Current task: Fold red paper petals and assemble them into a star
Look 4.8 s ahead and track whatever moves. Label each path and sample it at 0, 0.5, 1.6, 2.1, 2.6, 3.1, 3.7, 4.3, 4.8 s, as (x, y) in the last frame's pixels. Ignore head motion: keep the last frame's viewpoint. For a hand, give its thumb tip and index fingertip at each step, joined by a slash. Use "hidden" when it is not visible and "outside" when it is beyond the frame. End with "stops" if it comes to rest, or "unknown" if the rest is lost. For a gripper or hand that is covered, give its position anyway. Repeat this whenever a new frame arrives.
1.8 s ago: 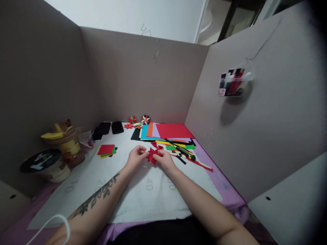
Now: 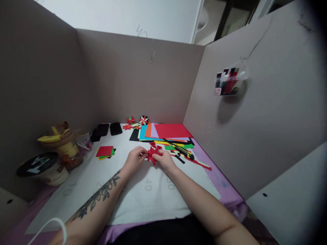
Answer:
right hand: (153, 155)/(151, 154) (153, 155)/(152, 155) (152, 157)/(153, 158) (153, 156)/(157, 148) (154, 154)/(158, 147) (154, 154)/(158, 148) (154, 155)/(157, 150) stops

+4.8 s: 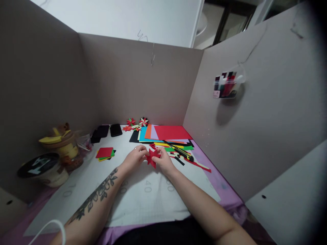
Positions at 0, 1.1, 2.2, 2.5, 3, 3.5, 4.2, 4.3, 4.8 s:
left hand: (145, 157)/(150, 158) (147, 154)/(147, 153) (147, 152)/(145, 157) (148, 153)/(148, 154) (148, 155)/(149, 156) (150, 153)/(147, 155) (149, 153)/(145, 149) (149, 153)/(145, 149) (151, 155)/(149, 150)

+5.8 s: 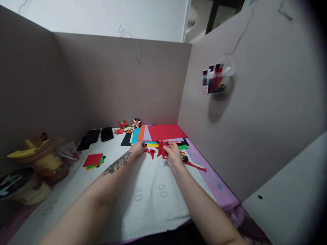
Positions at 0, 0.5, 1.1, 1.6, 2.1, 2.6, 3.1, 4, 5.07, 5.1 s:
red paper star: (162, 149) (160, 151) (164, 149) (153, 154) (144, 161) (143, 162) (142, 165) (143, 163) (141, 166) (141, 166)
folded red paper petal: (147, 150) (142, 146) (142, 145) (139, 159) (139, 161) hidden hidden hidden hidden hidden
left hand: (147, 149)/(145, 147) (137, 145)/(136, 147) (145, 145)/(141, 148) (135, 158)/(138, 158) (138, 161)/(137, 160) (138, 159)/(136, 159) (140, 160)/(137, 155) (138, 160)/(140, 160) (136, 159)/(137, 161) (136, 159)/(137, 161)
right hand: (164, 146)/(170, 144) (162, 148)/(167, 145) (167, 146)/(172, 143) (155, 152)/(160, 147) (148, 159)/(151, 152) (145, 161)/(148, 155) (144, 163)/(147, 156) (146, 161)/(149, 154) (144, 165)/(146, 157) (144, 165)/(146, 157)

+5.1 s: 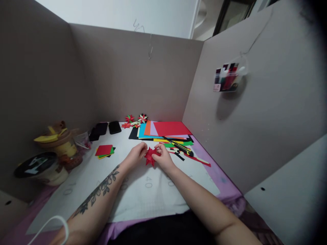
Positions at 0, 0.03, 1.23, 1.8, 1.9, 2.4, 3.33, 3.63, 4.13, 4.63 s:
red paper star: (151, 157) (151, 156) (151, 155) (153, 156) (153, 155) (162, 147) (173, 143) (170, 142) (151, 147) (150, 149)
folded red paper petal: hidden hidden hidden hidden hidden hidden (159, 146) (150, 143) (146, 150) hidden
left hand: (146, 150)/(147, 152) (146, 150)/(147, 152) (149, 148)/(147, 153) (153, 154)/(148, 148) (153, 154)/(149, 148) (148, 150)/(146, 147) (165, 143)/(162, 142) (151, 141)/(149, 141) (148, 151)/(147, 153) (146, 151)/(145, 151)
right hand: (154, 156)/(156, 149) (154, 156)/(156, 149) (153, 154)/(155, 147) (154, 152)/(158, 147) (155, 151)/(159, 147) (165, 145)/(169, 142) (175, 140)/(179, 138) (173, 141)/(176, 138) (153, 146)/(156, 141) (154, 149)/(156, 144)

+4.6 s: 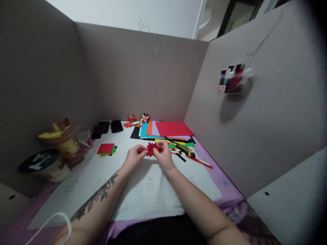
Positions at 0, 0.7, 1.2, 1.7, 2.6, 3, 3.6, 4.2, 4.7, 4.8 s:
red paper star: (152, 149) (152, 151) (150, 154) stops
right hand: (156, 149)/(158, 144) (155, 150)/(156, 145) (152, 153)/(155, 147) (152, 153)/(155, 148) stops

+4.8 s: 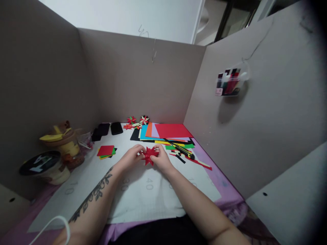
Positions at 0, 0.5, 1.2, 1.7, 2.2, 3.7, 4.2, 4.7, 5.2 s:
red paper star: (149, 156) (149, 156) (149, 156) (151, 154) (149, 155) (144, 146) (149, 150) stops
left hand: (143, 156)/(146, 155) (144, 157)/(149, 157) (144, 152)/(146, 153) (148, 154)/(148, 153) (146, 149)/(143, 153) (145, 148)/(144, 146) (151, 154)/(148, 148) (150, 153)/(148, 147) (149, 153)/(146, 148)
right hand: (152, 157)/(154, 149) (152, 158)/(153, 150) (151, 158)/(153, 150) (152, 155)/(154, 149) (151, 156)/(154, 149) (158, 147)/(156, 145) (152, 152)/(151, 151) stops

